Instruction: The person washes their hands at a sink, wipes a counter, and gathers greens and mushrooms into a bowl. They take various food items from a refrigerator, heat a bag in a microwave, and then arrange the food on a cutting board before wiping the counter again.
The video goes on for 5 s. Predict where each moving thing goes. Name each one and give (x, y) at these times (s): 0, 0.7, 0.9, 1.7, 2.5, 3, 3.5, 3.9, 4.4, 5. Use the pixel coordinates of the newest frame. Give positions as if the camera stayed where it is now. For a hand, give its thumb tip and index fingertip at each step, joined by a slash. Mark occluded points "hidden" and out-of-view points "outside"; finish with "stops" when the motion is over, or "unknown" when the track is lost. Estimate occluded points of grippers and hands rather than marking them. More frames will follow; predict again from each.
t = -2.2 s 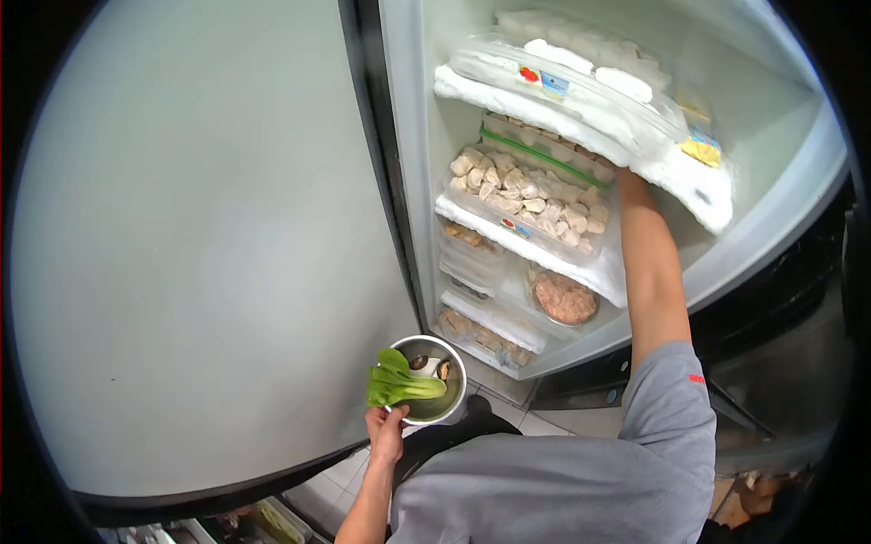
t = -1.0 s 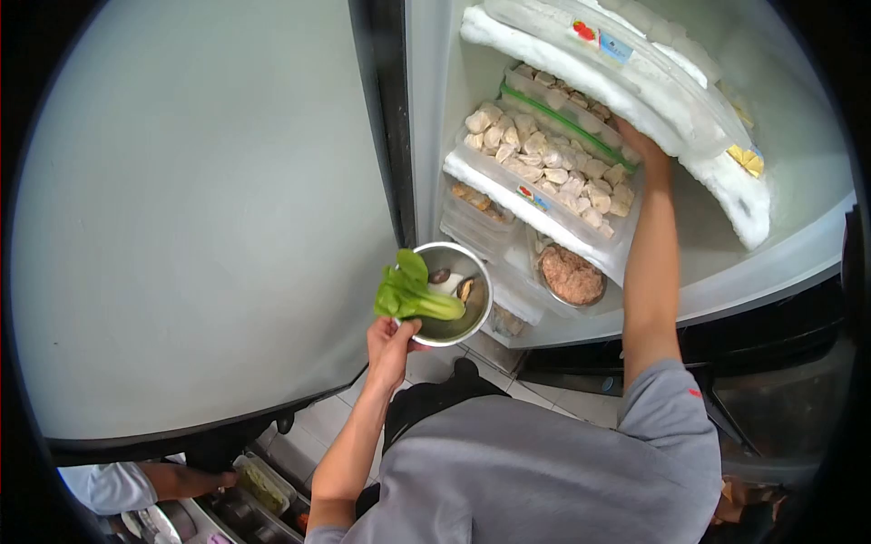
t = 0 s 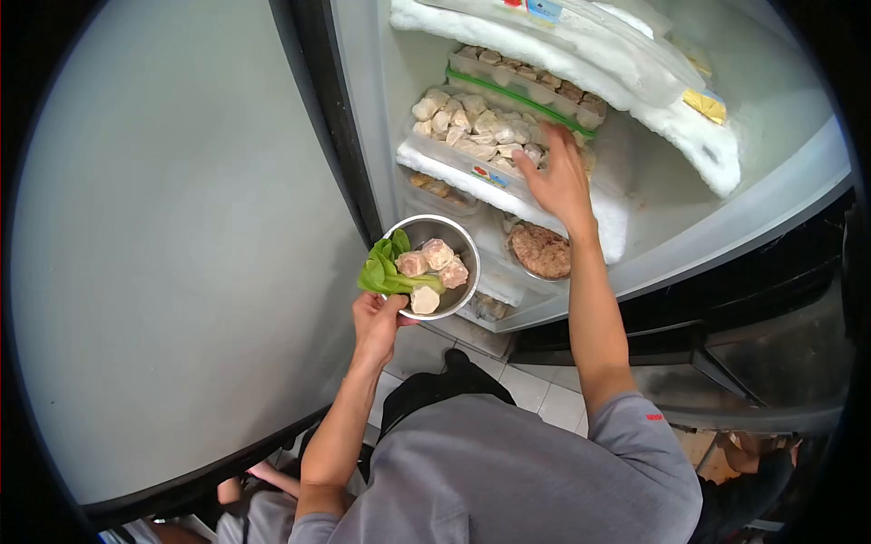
handful of pinkish dumplings: (433, 271) (447, 269) (437, 279) (412, 279) (428, 285) (411, 293) (431, 293) (430, 293) (424, 288) (431, 283)
handful of cream-colored dumplings: hidden hidden hidden hidden hidden hidden hidden (501, 137) (524, 114) (430, 228)
right hand: (521, 153)/(540, 122) (505, 162)/(499, 132) (456, 269)/(431, 244) (409, 293)/(407, 257) (432, 284)/(432, 255) (408, 304)/(406, 272) (506, 149)/(497, 119) (498, 155)/(492, 129) (516, 130)/(517, 116) (419, 231)/(421, 226)

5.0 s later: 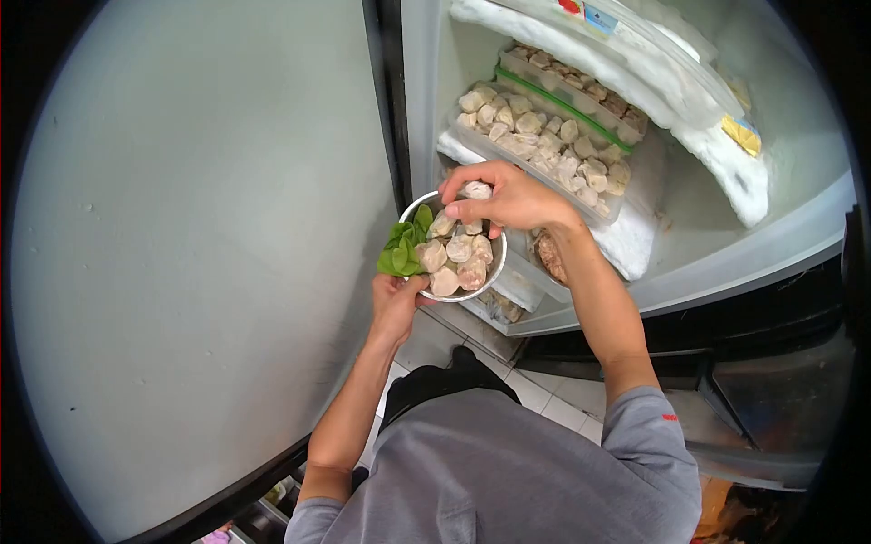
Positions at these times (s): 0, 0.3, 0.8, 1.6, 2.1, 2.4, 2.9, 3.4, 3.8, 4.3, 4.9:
small metal bowl with greens: (452, 246) (448, 251) (444, 253) (446, 260) (444, 262) (439, 263) (447, 258) (457, 248) (460, 252) (445, 256) (444, 255)
handful of cream-colored dumplings: (463, 211) (456, 215) (444, 233) (449, 237) (450, 240) (445, 241) (451, 236) (460, 221) (461, 226) (432, 227) (431, 226)
handful of white dumplings: hidden hidden hidden hidden hidden hidden (695, 31) (693, 31) (714, 12) (448, 262) (459, 257)
left hand: (425, 272)/(425, 255) (424, 277)/(425, 263) (417, 282)/(418, 269) (419, 282)/(417, 268) (415, 282)/(417, 270) (414, 286)/(414, 271) (418, 283)/(420, 269) (427, 274)/(430, 258) (429, 275)/(432, 264) (422, 276)/(429, 268) (416, 282)/(419, 269)
right hand: (452, 212)/(454, 208) (458, 220)/(440, 194) (575, 158)/(576, 138) (658, 95)/(659, 89) (657, 4)/(671, 16) (651, 1)/(667, 20) (654, 5)/(666, 21) outside outside (421, 271)/(445, 235) (528, 203)/(551, 161)

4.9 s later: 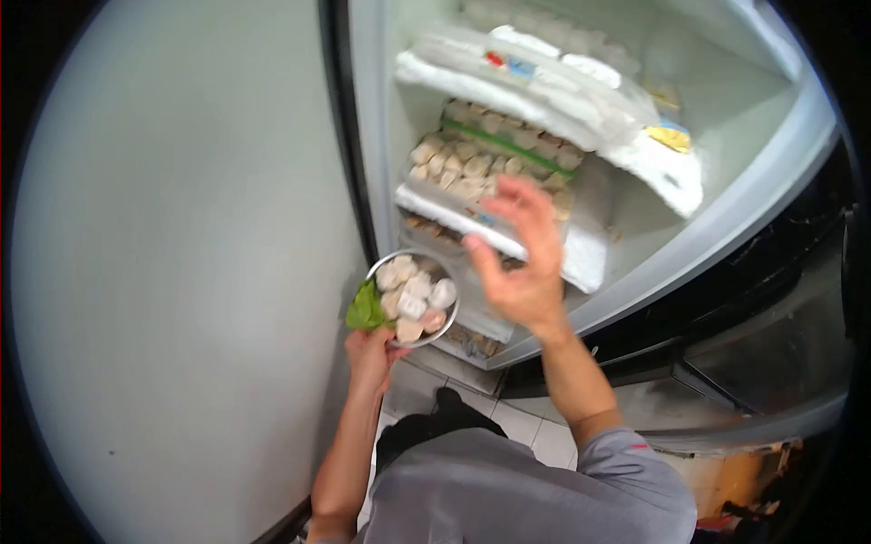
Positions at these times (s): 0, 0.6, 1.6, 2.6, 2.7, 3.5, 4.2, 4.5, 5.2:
small metal bowl with greens: (412, 298) (410, 303) (409, 304) (412, 303) (412, 303) (412, 315) (437, 378) (477, 385) (556, 460)
freezer door: (191, 279) (191, 279) (191, 279) (191, 279) (191, 279) (191, 279) (191, 279) (191, 279) (311, 327)
handful of white dumplings: hidden hidden hidden (631, 49) (598, 87) (394, 294) (432, 363) (480, 370) (567, 451)
left hand: (389, 325)/(391, 313) (387, 326)/(391, 317) (388, 327)/(390, 318) (390, 328)/(389, 315) (389, 328)/(391, 317) (389, 335)/(389, 322) (406, 390)/(409, 383) (399, 427)/(395, 425) (361, 460)/(353, 447)
right hand: (478, 238)/(492, 198) (555, 20)/(565, 32) (572, 40)/(576, 51) outside/(603, 5) (609, 26)/(566, 36) (413, 313)/(410, 278) (462, 363)/(470, 363) (504, 380)/(511, 381) (577, 466)/(578, 470)

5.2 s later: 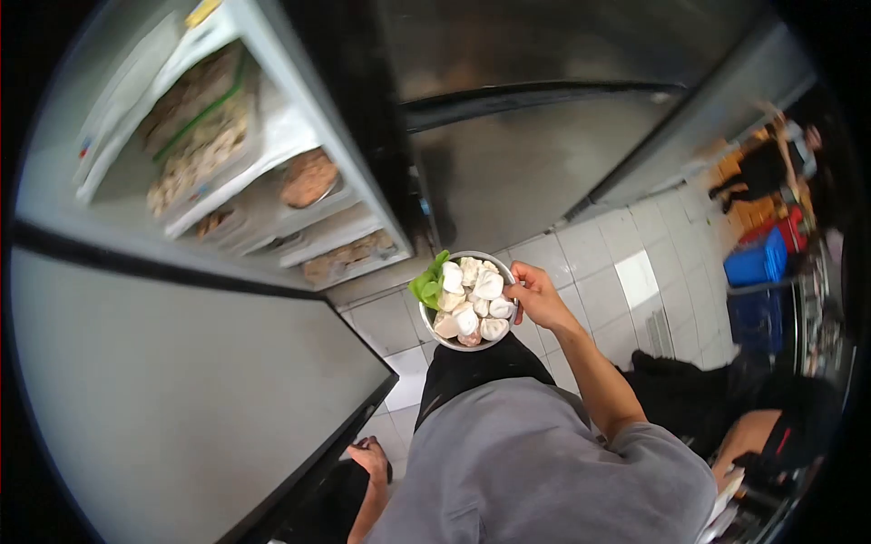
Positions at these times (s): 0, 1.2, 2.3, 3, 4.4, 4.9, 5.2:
small metal bowl with greens: (468, 301) (735, 257) (751, 214) (708, 348) (704, 342) (705, 338) (709, 331)
freezer door: (191, 388) (447, 166) hidden hidden hidden hidden hidden
left hand: (371, 437)/(355, 432) (462, 255)/(461, 243) (743, 207)/(742, 204) (700, 361)/(700, 352) (697, 357)/(699, 346) (699, 352)/(700, 343) (703, 346)/(704, 335)
right hand: (504, 284)/(511, 287) (748, 275)/(750, 282) (777, 208)/(775, 217) (739, 166)/(741, 163) (739, 187)/(742, 183) (736, 184)/(737, 186) (734, 174)/(736, 171)

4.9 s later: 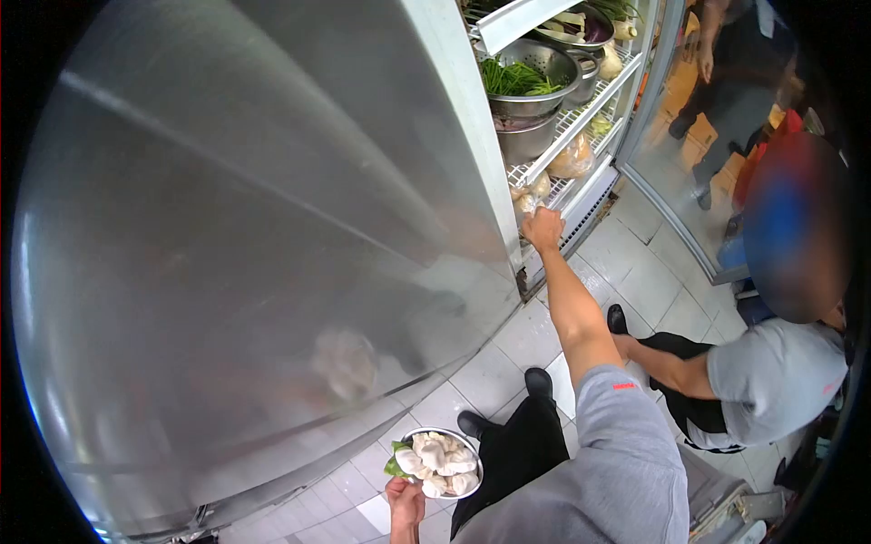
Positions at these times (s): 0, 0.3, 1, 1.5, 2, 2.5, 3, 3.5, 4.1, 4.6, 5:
small metal bowl with greens: (440, 464) (443, 455) (431, 451) (436, 437) (430, 431) (426, 426) (420, 422) (377, 477) (377, 467) outside outside
clear bag of noodles: (529, 201) (529, 194) (521, 196) (524, 192) (525, 193) (519, 229) (526, 242) (517, 360) (422, 363) (203, 503) (195, 483)
left hand: (419, 481)/(415, 471) (420, 475)/(417, 461) (410, 471)/(405, 463) (414, 455)/(410, 448) (406, 451)/(403, 442) (401, 445)/(399, 437) (399, 442)/(397, 433) (370, 494)/(367, 496) (397, 493)/(398, 500) outside outside
right hand: (530, 218)/(538, 219) (526, 205)/(534, 197) (512, 210)/(519, 196) (510, 200)/(524, 200) (509, 199)/(521, 201) (515, 209)/(536, 210) (528, 225)/(519, 225) (512, 343)/(498, 347) (402, 353)/(402, 379) (192, 502)/(207, 519) (187, 486)/(196, 493)

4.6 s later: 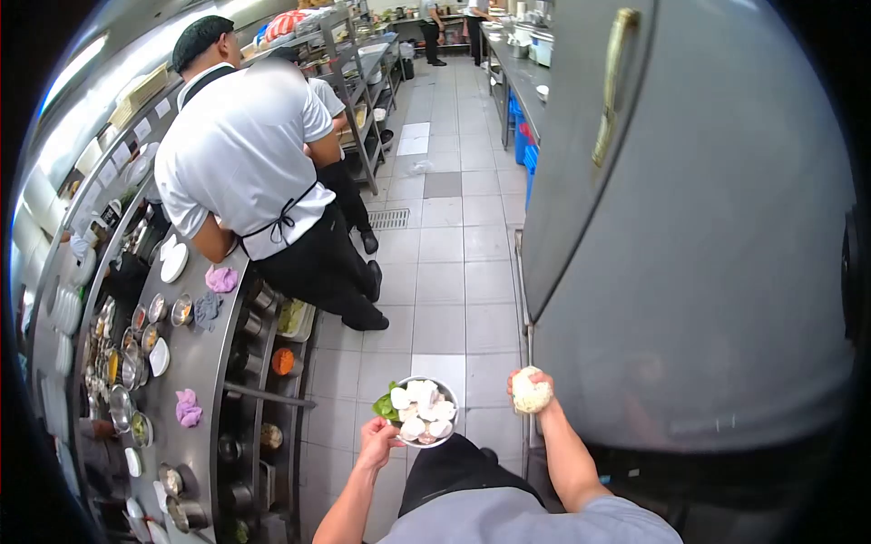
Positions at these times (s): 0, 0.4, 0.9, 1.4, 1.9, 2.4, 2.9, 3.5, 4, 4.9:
small metal bowl with greens: (422, 412) (420, 289) (427, 160) (412, 107) (412, 62) (411, 49) (395, 31) (381, 25) stops
clear bag of noodles: (529, 390) (548, 332) (530, 209) (500, 112) (510, 116) (472, 51) (463, 53) (434, 24) (388, 4) (386, 17)
left hand: (399, 426)/(391, 425) (394, 300)/(389, 299) (409, 161)/(404, 160) (402, 107)/(400, 107) (404, 61)/(402, 60) (404, 48)/(403, 47) (390, 29)/(389, 29) (380, 24)/(380, 24) (375, 24)/(376, 25) (382, 16)/(380, 17)
right hand: (535, 375)/(515, 373) (549, 316)/(539, 318) (532, 198)/(521, 200) (497, 107)/(493, 112) (511, 111)/(507, 113) (471, 47)/(469, 51) (463, 51)/(461, 53) (432, 22)/(432, 24) (387, 5)/(388, 4) (387, 13)/(387, 14)

